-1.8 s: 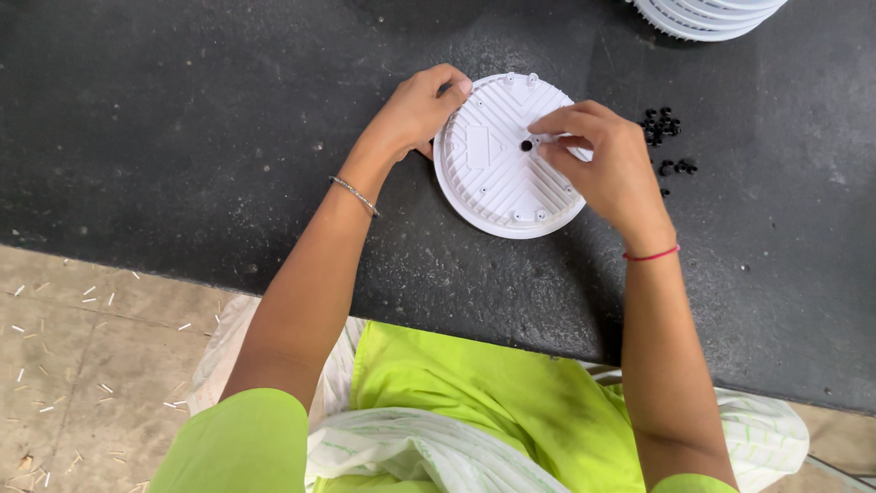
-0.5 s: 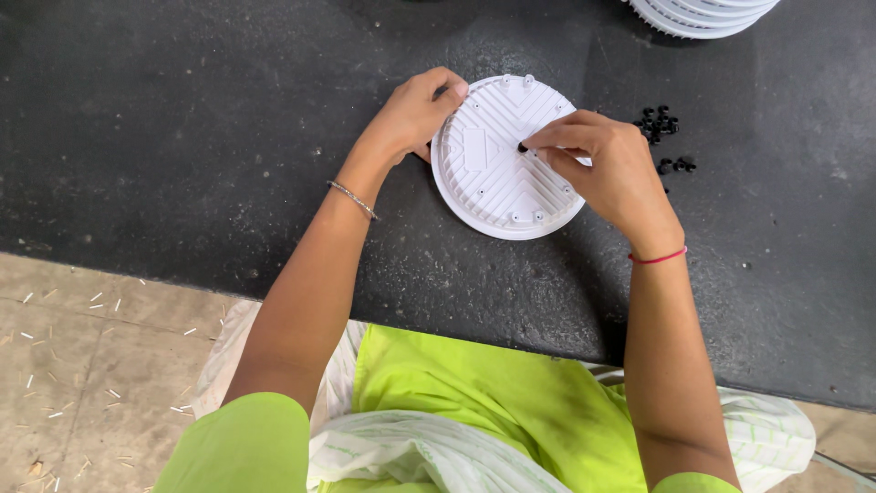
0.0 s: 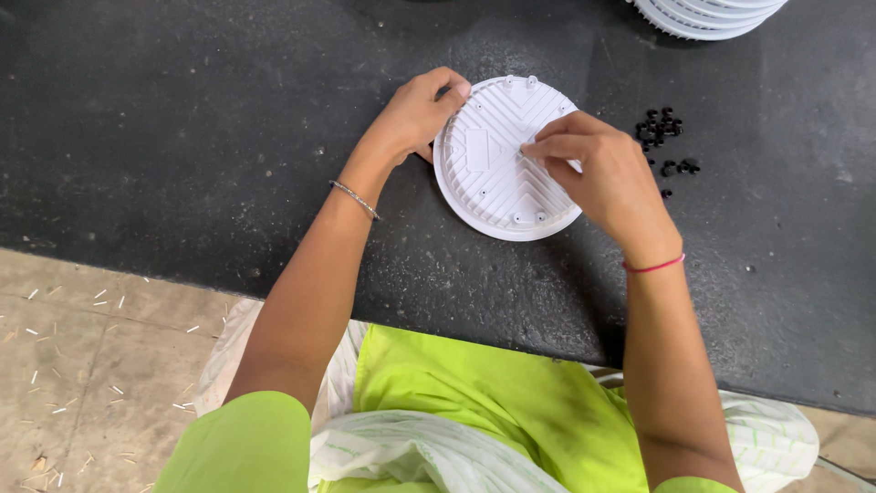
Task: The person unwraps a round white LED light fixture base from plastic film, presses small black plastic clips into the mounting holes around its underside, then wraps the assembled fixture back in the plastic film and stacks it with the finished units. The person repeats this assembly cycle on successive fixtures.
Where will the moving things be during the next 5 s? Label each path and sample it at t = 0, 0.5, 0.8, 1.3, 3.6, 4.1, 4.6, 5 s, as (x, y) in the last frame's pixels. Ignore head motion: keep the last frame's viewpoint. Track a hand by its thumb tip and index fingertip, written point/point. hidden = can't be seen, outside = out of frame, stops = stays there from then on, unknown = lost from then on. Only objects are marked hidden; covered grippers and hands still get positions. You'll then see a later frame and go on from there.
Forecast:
white round LED fixture base: (512, 157) (511, 158) (511, 158) (511, 157) outside stops
clear plastic film bag: hidden hidden hidden hidden hidden hidden outside (426, 4)
left hand: (464, 88)/(467, 95) (462, 90)/(465, 94) (462, 90)/(465, 95) (459, 86)/(462, 99) outside outside outside outside
right hand: (544, 163)/(529, 149) (559, 161)/(526, 153) (562, 161)/(528, 156) (691, 97)/(667, 57) (719, 84)/(705, 81) (720, 92)/(707, 94) (706, 100)/(682, 78) (631, 81)/(620, 66)

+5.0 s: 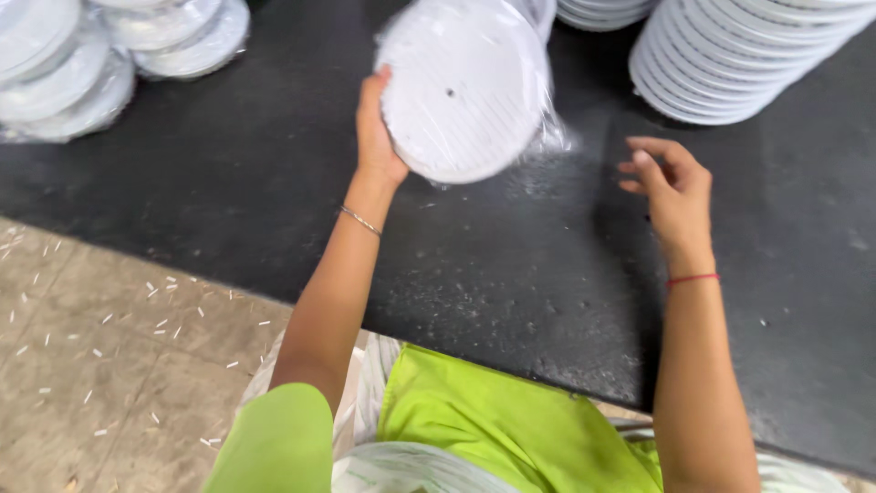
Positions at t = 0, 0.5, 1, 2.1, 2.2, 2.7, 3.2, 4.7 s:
pair of white round ribbed fixture bases: (461, 89) (512, 140) (506, 144) (619, 146) (619, 147) (632, 149) (574, 157) (532, 167)
clear plastic film bag: (472, 93) (520, 147) (511, 145) (617, 148) (617, 149) (632, 149) (574, 157) (536, 165)
left hand: (380, 70)/(416, 61) (447, 98)/(472, 99) (461, 113)/(471, 73) (622, 134)/(651, 86) (623, 132)/(656, 86) (599, 167)/(660, 127) (592, 200)/(644, 160) (581, 213)/(578, 207)
right hand: (641, 153)/(632, 142) (592, 167)/(605, 124) (556, 184)/(578, 143) (632, 161)/(666, 105) (640, 157)/(661, 115) (650, 151)/(669, 147) (607, 181)/(634, 136) (629, 163)/(620, 170)

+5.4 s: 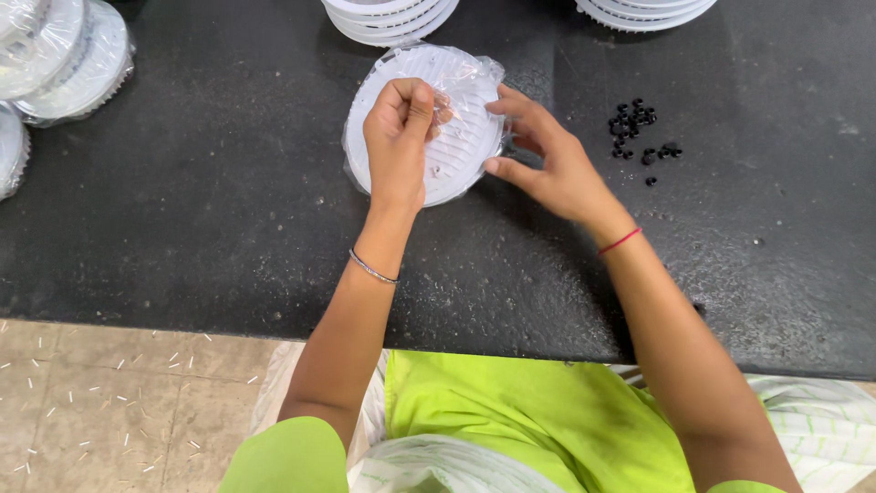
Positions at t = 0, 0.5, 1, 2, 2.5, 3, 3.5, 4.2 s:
pair of white round ribbed fixture bases: (426, 125) (428, 134) (460, 123) (451, 133) (457, 132) (457, 132) (451, 131) (484, 142)
clear plastic film bag: (428, 120) (433, 130) (473, 121) (467, 138) (485, 146) (487, 147) (486, 146) (503, 146)
left hand: (425, 88)/(433, 97) (435, 89)/(439, 103) (411, 80)/(413, 93) (485, 107)/(477, 108) (410, 71)/(420, 81) (397, 67)/(408, 79) (344, 60)/(358, 70) (402, 125)/(401, 131)
right hand: (494, 161)/(496, 109) (506, 143)/(517, 130) (563, 112)/(579, 101) (545, 159)/(520, 173) (544, 167)/(555, 133) (551, 167)/(547, 123) (594, 123)/(590, 104) (571, 132)/(577, 123)

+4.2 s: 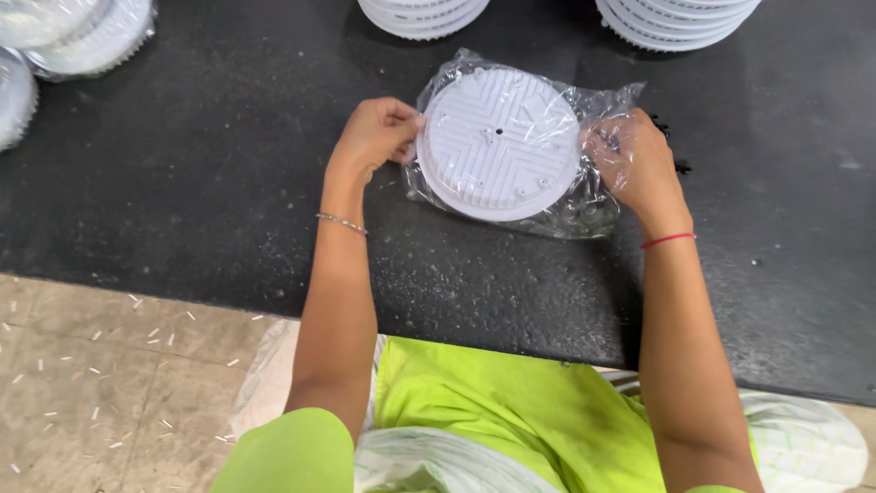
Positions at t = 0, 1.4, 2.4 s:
pair of white round ribbed fixture bases: (500, 142) (526, 115) (524, 117)
clear plastic film bag: (517, 148) (412, 136) hidden
left hand: (420, 117)/(418, 124) (401, 152)/(395, 108) (367, 357)/(342, 344)
right hand: (586, 141)/(592, 134) (606, 109)/(593, 111) (608, 113)/(598, 114)

